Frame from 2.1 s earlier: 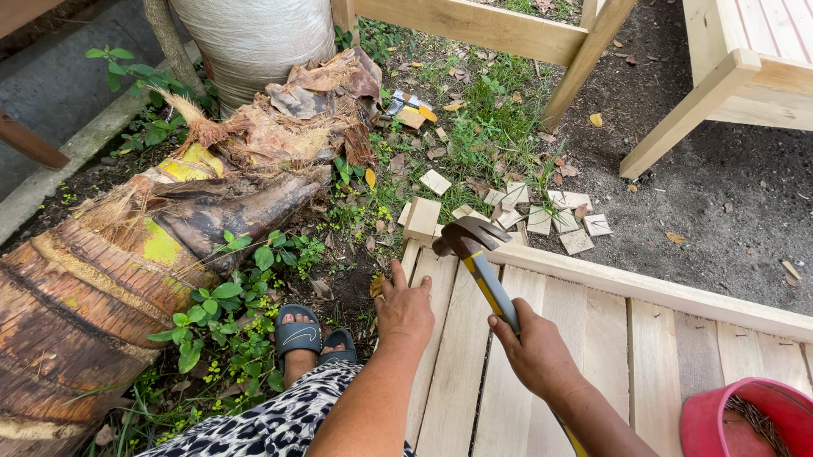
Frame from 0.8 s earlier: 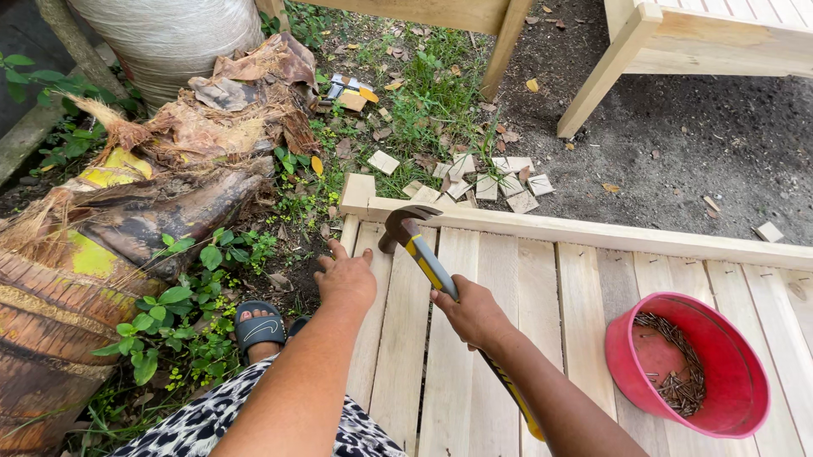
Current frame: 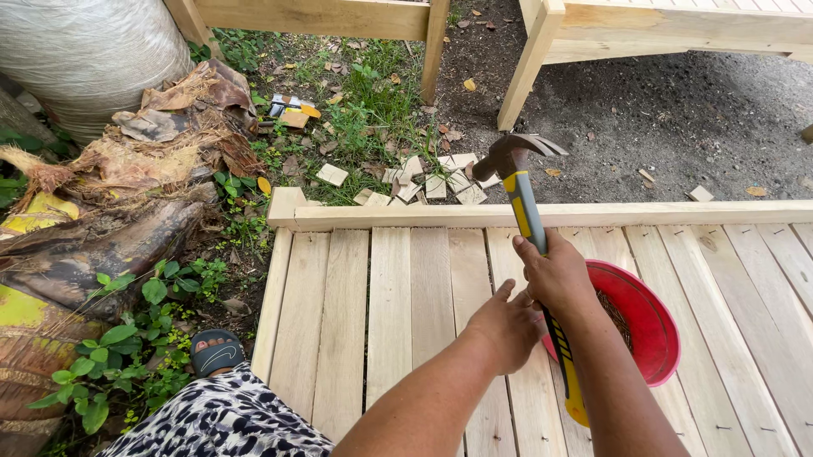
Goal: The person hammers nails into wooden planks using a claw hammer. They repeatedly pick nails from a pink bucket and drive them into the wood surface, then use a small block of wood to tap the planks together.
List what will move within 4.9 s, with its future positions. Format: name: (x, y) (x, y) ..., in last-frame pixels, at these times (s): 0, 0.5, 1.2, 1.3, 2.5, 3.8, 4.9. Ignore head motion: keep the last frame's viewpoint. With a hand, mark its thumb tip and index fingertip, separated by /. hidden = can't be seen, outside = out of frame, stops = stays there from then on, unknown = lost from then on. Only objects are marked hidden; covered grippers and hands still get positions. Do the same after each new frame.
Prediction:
claw hammer with grey and yellow handle: (535, 237) (525, 240) (557, 278) (555, 277) (552, 271) (528, 253) (418, 319)
pink bucket of nails: (612, 325) (530, 332) (493, 330) stops
small metal nail: hidden hidden hidden hidden (472, 311) (440, 295) (346, 255)
left hand: (519, 340)/(537, 324) (525, 371)/(500, 367) (498, 372)/(507, 366) (500, 370)/(518, 353) (477, 309)/(483, 303) (448, 289)/(454, 288) (353, 240)/(352, 238)
right hand: (516, 237)/(526, 246) (505, 239)/(516, 249) (537, 275)/(548, 289) (536, 275)/(546, 286) (533, 270)/(546, 278) (506, 258)/(524, 272) (407, 328)/(427, 336)

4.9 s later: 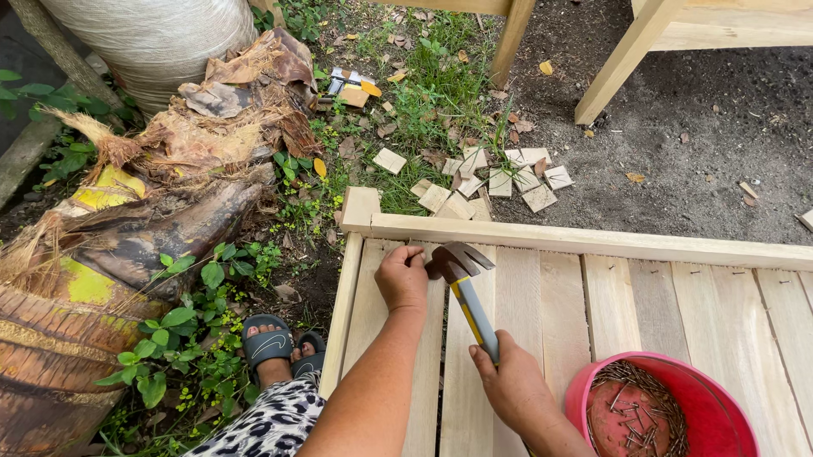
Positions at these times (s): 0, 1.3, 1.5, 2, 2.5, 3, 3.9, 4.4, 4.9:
claw hammer with grey and yellow handle: (486, 339) (505, 328) (503, 333) (493, 317) (504, 311) (502, 311) (506, 299) (508, 307) (491, 304)
small metal nail: (413, 259) (429, 253) (431, 253) hidden hidden hidden hidden hidden hidden
left hand: (421, 244)/(421, 241) (435, 248)/(433, 249) (434, 248)/(432, 247) (425, 283)/(429, 275) (440, 305)/(435, 290) (439, 303)/(433, 281) (435, 297)/(434, 276) (428, 299)/(429, 260) (428, 303)/(428, 256)
right hand: (475, 348)/(495, 358) (489, 332)/(510, 338) (485, 335)/(507, 340) (481, 325)/(501, 331) (488, 318)/(509, 325) (484, 318)/(504, 328) (486, 305)/(504, 316) (491, 313)/(509, 327) (477, 306)/(495, 320)

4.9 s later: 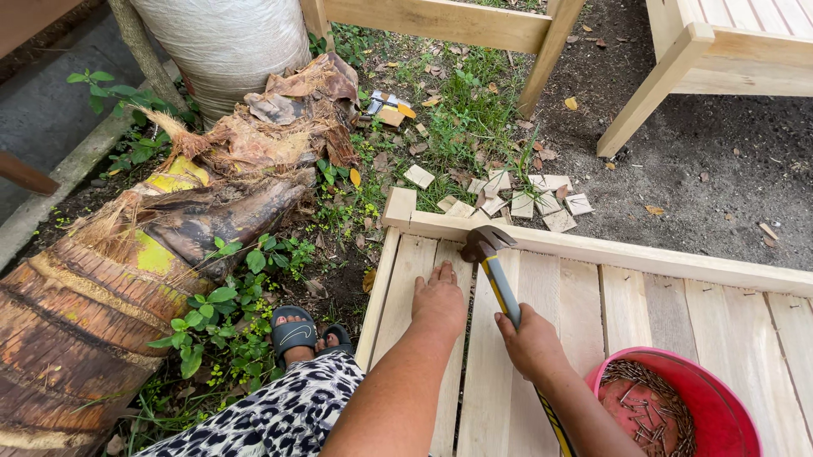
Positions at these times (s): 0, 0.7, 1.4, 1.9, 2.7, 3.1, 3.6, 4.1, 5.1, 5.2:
claw hammer with grey and yellow handle: (511, 312) (509, 329) (495, 325) (490, 324) (497, 312) (508, 316) (534, 333) (529, 328) (523, 336) (523, 336)
left hand: (452, 303)/(454, 262) (442, 290)/(451, 269) (448, 300)/(449, 287) (449, 302)/(450, 290) (454, 308)/(454, 290) (450, 311)/(452, 292) (444, 313)/(447, 291) (552, 269)/(567, 272) (663, 455)/(664, 452) (665, 452)/(664, 452)
right hand: (497, 313)/(513, 328) (513, 310)/(499, 329) (496, 303)/(485, 324) (487, 306)/(479, 327) (487, 313)/(506, 322) (493, 319)/(509, 328) (521, 337)/(540, 344) (516, 335)/(531, 332) (513, 336)/(525, 346) (512, 337)/(525, 346)

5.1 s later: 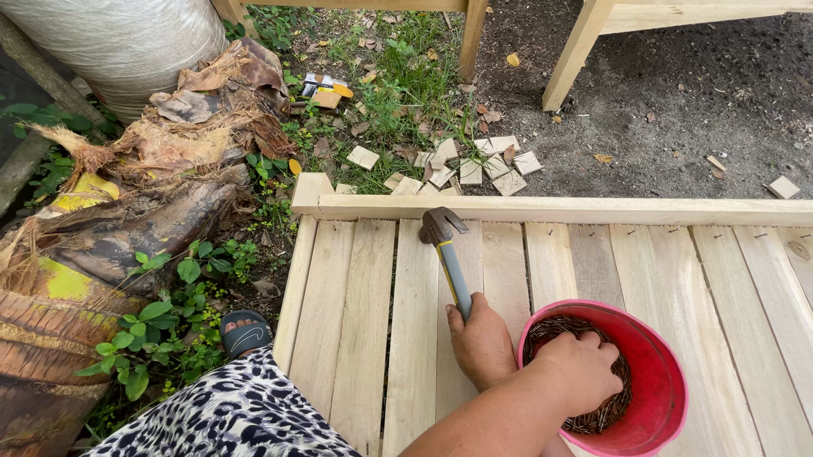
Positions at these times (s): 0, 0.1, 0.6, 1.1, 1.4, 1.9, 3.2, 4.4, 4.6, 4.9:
claw hammer with grey and yellow handle: (464, 303) (463, 304) (484, 302) (451, 306) (464, 305) (464, 307) (487, 313) (508, 328) (509, 320) (494, 318)
small metal nail: hidden hidden hidden (613, 313) (606, 314) hidden (376, 253) (429, 239) stops
left hand: (598, 400)/(601, 397) (599, 397)/(602, 397) (626, 333)/(635, 333) (625, 304)/(628, 299) (621, 309)/(632, 297) (652, 320)/(672, 318) (391, 242)/(391, 242) (434, 227)/(434, 225) stops
right hand: (452, 306)/(468, 314) (452, 306)/(468, 314) (467, 304)/(475, 311) (444, 317)/(462, 320) (451, 310)/(469, 310) (449, 310)/(466, 310) (475, 317)/(496, 319) (491, 334)/(510, 334) (490, 324)/(509, 324) (481, 325)/(502, 323)

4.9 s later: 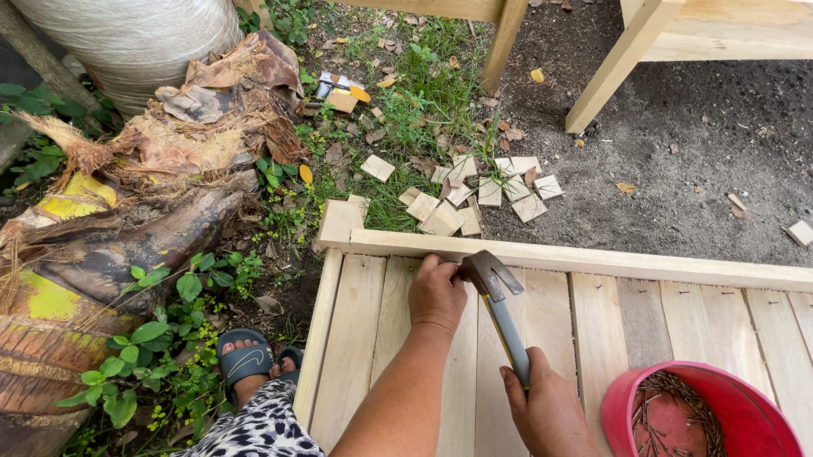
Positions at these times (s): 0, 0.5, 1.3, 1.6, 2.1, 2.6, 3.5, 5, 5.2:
claw hammer with grey and yellow handle: (520, 362) (520, 350) (519, 337) (512, 339) (512, 338) (515, 330) (556, 348) (549, 355) (546, 344)
left hand: (465, 264)/(464, 262) (455, 335)/(453, 292) (451, 330)/(458, 290) (452, 330)/(458, 290) (448, 334)/(458, 291) (451, 327)/(459, 286) (435, 328)/(456, 285) (592, 322)/(603, 319) (643, 375)/(655, 378)
right hand: (506, 369)/(527, 367) (503, 356)/(525, 364) (504, 345)/(528, 353) (501, 345)/(523, 347) (502, 343)/(524, 345) (501, 333)/(523, 341) (535, 349)/(549, 367) (528, 339)/(525, 351) (526, 340)/(505, 340)

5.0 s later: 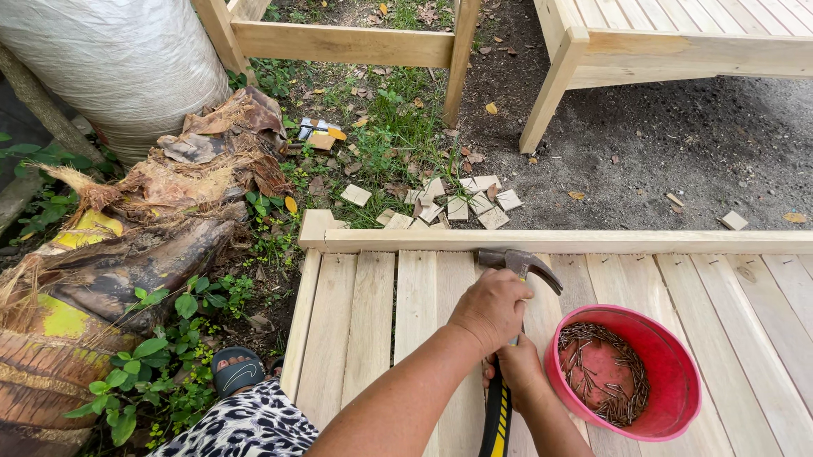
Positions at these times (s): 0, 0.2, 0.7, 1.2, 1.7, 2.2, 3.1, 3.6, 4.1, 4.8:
claw hammer with grey and yellow handle: (511, 340) (508, 332) (505, 342) (503, 343) (507, 337) (511, 337) (511, 349) (521, 355) (519, 360) (514, 353)
small metal nail: hidden hidden hidden hidden hidden hidden (443, 277) (452, 271) (463, 277) (459, 277)
left hand: (528, 294)/(538, 292) (574, 334)/(585, 336) (591, 398)/(592, 359) (617, 394)/(618, 383) (634, 372)/(636, 374) (638, 357)/(652, 358) (454, 263)/(453, 261) (457, 257)/(458, 252) (463, 270)/(465, 267) (459, 272)/(460, 269)
right hand: (490, 327)/(491, 339) (489, 328)/(474, 334) (480, 340)/(488, 350) (478, 342)/(487, 350) (481, 336)/(486, 342) (489, 333)/(499, 343) (496, 356)/(519, 345) (504, 362)/(531, 354) (503, 367)/(530, 361) (501, 362)/(524, 349)

